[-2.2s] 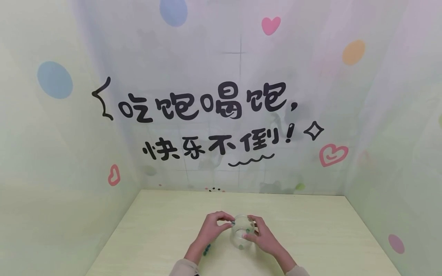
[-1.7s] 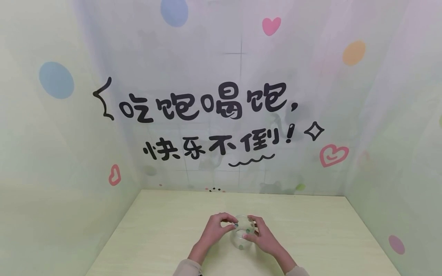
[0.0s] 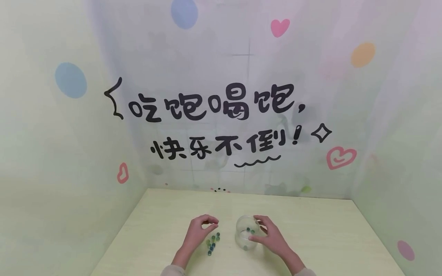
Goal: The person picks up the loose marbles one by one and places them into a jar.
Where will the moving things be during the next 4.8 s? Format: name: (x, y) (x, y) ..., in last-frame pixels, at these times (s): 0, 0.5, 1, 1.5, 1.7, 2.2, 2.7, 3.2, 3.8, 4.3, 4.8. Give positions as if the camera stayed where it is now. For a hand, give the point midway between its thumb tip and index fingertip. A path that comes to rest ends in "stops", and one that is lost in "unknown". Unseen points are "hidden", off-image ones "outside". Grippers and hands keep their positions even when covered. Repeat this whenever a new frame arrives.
left hand: (212, 222) (207, 225) (205, 227) (204, 229) (204, 229) (204, 230) (204, 232) (203, 236) stops

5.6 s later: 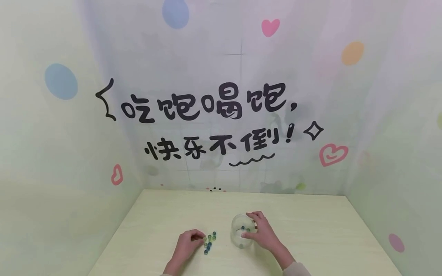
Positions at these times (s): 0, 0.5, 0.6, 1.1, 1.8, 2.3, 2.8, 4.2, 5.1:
yellow-green glass marble: (204, 238) (204, 237) (204, 236) (205, 232) (209, 229) (215, 225) (220, 223) (235, 222) (244, 230)
left hand: (199, 238) (198, 237) (198, 236) (200, 231) (203, 228) (209, 224) (214, 222) (229, 220) (211, 223)

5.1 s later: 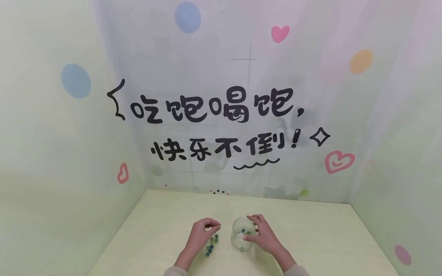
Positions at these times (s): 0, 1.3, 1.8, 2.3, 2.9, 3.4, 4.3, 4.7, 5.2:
pale green glass marble: (208, 248) (208, 248) (208, 248) (208, 247) (208, 247) (208, 247) (208, 241) (212, 238) (215, 234)
left hand: (215, 225) (201, 242) (201, 245) (202, 246) (202, 246) (202, 246) (202, 240) (205, 236) (209, 232)

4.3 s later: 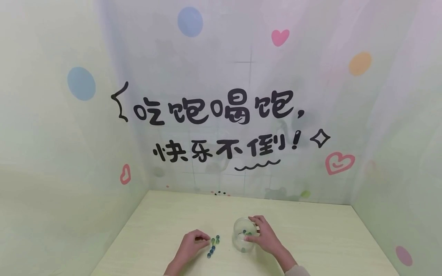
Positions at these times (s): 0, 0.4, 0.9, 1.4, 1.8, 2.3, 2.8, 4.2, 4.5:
pale green glass marble: (210, 242) (213, 239) (217, 234) (221, 232) (225, 230) (232, 225) (238, 226) hidden hidden
left hand: (204, 240) (206, 237) (210, 232) (215, 231) (220, 228) (226, 224) (231, 225) (210, 230) (205, 239)

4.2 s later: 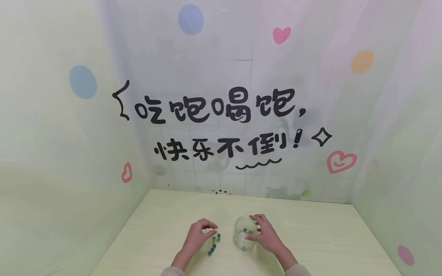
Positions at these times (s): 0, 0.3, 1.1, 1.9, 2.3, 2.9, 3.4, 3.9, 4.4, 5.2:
teal blue glass marble: (209, 254) (209, 254) (210, 253) (210, 253) (210, 253) (209, 250) (211, 245) (213, 240) (217, 237) (225, 234)
left hand: (211, 228) (206, 237) (204, 251) (204, 251) (204, 250) (203, 248) (205, 243) (207, 239) (210, 238) (220, 234)

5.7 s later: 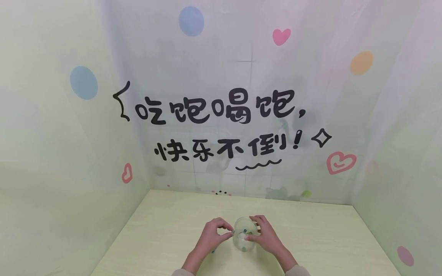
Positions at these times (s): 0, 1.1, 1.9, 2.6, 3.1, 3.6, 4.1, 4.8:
teal blue glass marble: (233, 232) (242, 225) (240, 248) stops
left hand: (227, 230) (236, 224) (225, 226) (214, 232) (209, 241) (206, 246) stops

